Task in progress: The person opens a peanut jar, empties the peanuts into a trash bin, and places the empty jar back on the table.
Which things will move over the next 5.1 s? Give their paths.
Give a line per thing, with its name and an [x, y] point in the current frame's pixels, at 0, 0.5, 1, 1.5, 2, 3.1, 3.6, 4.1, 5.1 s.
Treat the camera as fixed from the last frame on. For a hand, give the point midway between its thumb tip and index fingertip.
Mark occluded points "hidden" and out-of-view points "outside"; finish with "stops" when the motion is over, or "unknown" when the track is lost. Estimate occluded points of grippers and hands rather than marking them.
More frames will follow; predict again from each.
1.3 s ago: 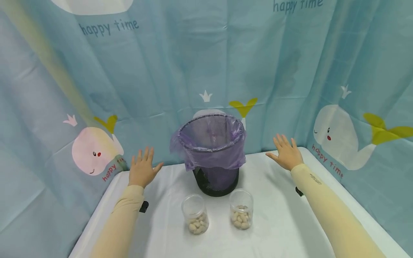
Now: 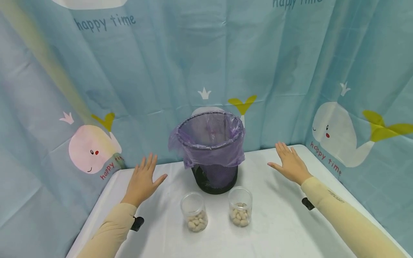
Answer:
left hand: [156, 166] [159, 174] [161, 181] [165, 188] [167, 198] [177, 210] [179, 212] [181, 212] [186, 214]
right hand: [270, 155] [266, 160] [260, 167] [253, 170] [245, 174] [218, 187] [208, 191] [201, 197] [193, 197]

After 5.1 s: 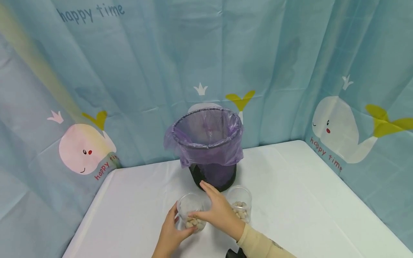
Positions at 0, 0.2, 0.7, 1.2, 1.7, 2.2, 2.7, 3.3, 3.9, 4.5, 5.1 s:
clear plastic peanut jar: [193, 215] [192, 215] [192, 215] [191, 213] [191, 212] [192, 209] [195, 203] [197, 198] [196, 192] stops
clear round jar lid: [190, 204] [190, 204] [190, 204] [190, 204] [189, 204] [192, 199] [197, 192] [203, 188] [207, 183] [211, 180] [211, 182]
right hand: [190, 199] [190, 198] [188, 200] [186, 204] [184, 205] [187, 200] [193, 193] [200, 189] [203, 183] stops

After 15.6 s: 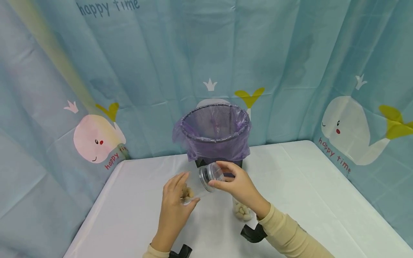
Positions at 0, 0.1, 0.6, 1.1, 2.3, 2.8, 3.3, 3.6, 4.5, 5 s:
clear plastic peanut jar: [195, 184] [192, 185] [182, 183] [176, 182] [169, 182] [168, 183] [167, 183] [167, 183] [163, 174] [148, 150]
clear round jar lid: [216, 175] [216, 175] [214, 183] [206, 197] [205, 204] [206, 206] [205, 209] [206, 210] stops
left hand: [188, 189] [186, 190] [174, 188] [167, 187] [161, 186] [161, 187] [160, 187] [160, 186] [154, 177] [140, 154]
right hand: [208, 173] [209, 174] [203, 184] [194, 196] [196, 205] [197, 208] [197, 209] [197, 211] [196, 208] [199, 194]

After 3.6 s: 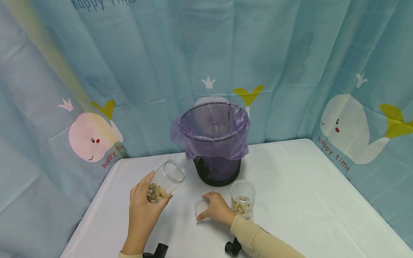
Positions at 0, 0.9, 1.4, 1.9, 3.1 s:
clear plastic peanut jar: [165, 183] [160, 174] [145, 149] [141, 127] [153, 83]
left hand: [157, 186] [151, 177] [136, 154] [133, 129] [144, 86]
right hand: [195, 210] [194, 208] [197, 194] [210, 175] [239, 101]

